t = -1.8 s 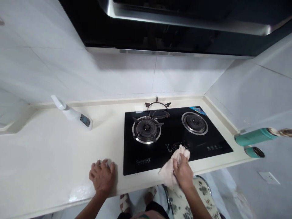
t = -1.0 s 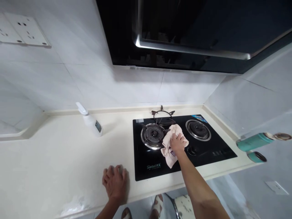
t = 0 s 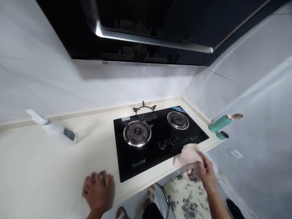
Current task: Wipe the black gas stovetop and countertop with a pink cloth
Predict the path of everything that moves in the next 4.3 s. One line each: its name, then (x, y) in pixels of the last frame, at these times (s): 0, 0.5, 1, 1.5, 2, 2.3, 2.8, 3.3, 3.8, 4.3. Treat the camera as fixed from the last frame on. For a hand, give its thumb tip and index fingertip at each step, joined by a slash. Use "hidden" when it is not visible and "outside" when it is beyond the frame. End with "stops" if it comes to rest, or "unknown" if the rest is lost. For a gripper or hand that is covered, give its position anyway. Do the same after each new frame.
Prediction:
pink cloth: (190, 159) (199, 145) (159, 174) (121, 212) (148, 169) (148, 171) (116, 183) (85, 205) (149, 189) outside
left hand: (107, 174)/(103, 173) (105, 173)/(100, 174) (108, 174)/(105, 172) (101, 187)/(103, 180) (145, 185)/(144, 167) (160, 174)/(157, 156) (121, 185)/(118, 167) (91, 202)/(86, 187) (151, 199)/(158, 189) outside/(89, 217)
right hand: (200, 160)/(200, 153) (200, 140)/(208, 141) (161, 169)/(174, 169) (126, 218)/(124, 197) (159, 159)/(157, 155) (161, 163)/(161, 155) (160, 162)/(160, 156) (160, 162)/(160, 156) (161, 163)/(162, 156) (163, 162)/(163, 154)

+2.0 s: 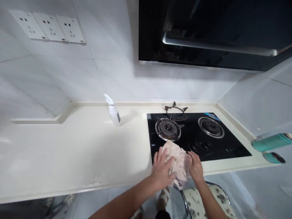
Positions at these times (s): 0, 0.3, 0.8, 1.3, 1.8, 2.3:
pink cloth: (177, 162) (175, 164) (147, 164) (124, 171) (176, 179) (123, 183)
left hand: (175, 174)/(174, 158) (188, 170)/(186, 153) (151, 167)/(149, 152) (128, 170)/(125, 158) (178, 188)/(186, 183) (123, 197)/(124, 181)
right hand: (189, 156)/(185, 152) (190, 161)/(188, 154) (188, 160)/(187, 155) (188, 160)/(188, 155) stops

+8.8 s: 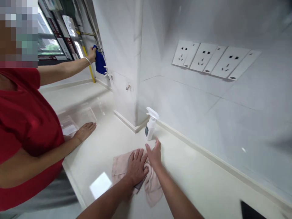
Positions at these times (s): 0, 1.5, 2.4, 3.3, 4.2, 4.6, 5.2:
pink cloth: (138, 174) (206, 201) (181, 179) outside (234, 218) outside outside
right hand: (148, 146)/(154, 139) (211, 179)/(216, 175) (166, 162)/(165, 153) outside/(152, 202) (241, 202)/(255, 202) outside/(236, 216) outside

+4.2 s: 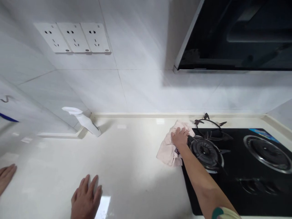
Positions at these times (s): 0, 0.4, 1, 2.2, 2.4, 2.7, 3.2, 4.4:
pink cloth: (174, 145) (172, 161) (217, 212) (163, 155) (163, 155) (157, 171) (152, 132) (162, 184)
right hand: (173, 133)/(180, 128) (171, 151)/(174, 143) (214, 196)/(214, 189) (160, 164)/(160, 163) (163, 153)/(163, 148) (151, 179)/(154, 162) (145, 135)/(150, 128) (157, 191)/(159, 175)

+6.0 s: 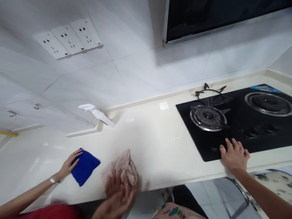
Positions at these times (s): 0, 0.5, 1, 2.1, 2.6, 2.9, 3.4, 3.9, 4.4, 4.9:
pink cloth: hidden (135, 166) (164, 159) (184, 166) (215, 171) (206, 167) (192, 176) (193, 179) (192, 175) (189, 176)

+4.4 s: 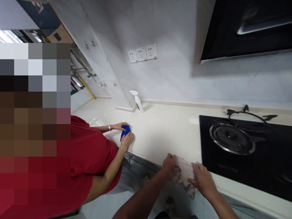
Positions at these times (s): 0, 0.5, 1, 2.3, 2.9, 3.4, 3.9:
pink cloth: (185, 173) (181, 171) (183, 148) (180, 144) (169, 155) (143, 150) (187, 165)
left hand: (179, 171)/(176, 160) (176, 168)/(175, 164) (175, 132)/(172, 131) (166, 141)/(169, 135) (160, 167)/(162, 163) (134, 179)/(135, 180) (159, 161)/(159, 162)
right hand: (192, 177)/(190, 164) (192, 179)/(192, 173) (195, 141)/(197, 138) (194, 142)/(194, 134) (163, 167)/(164, 152) (136, 157)/(132, 152) (184, 175)/(175, 167)

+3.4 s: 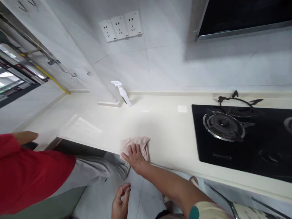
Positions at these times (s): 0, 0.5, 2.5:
pink cloth: (136, 149) (183, 159) outside
left hand: (129, 188)/(129, 187) (155, 162)/(155, 162) unknown
right hand: (129, 159)/(123, 154) (181, 170)/(172, 163) outside

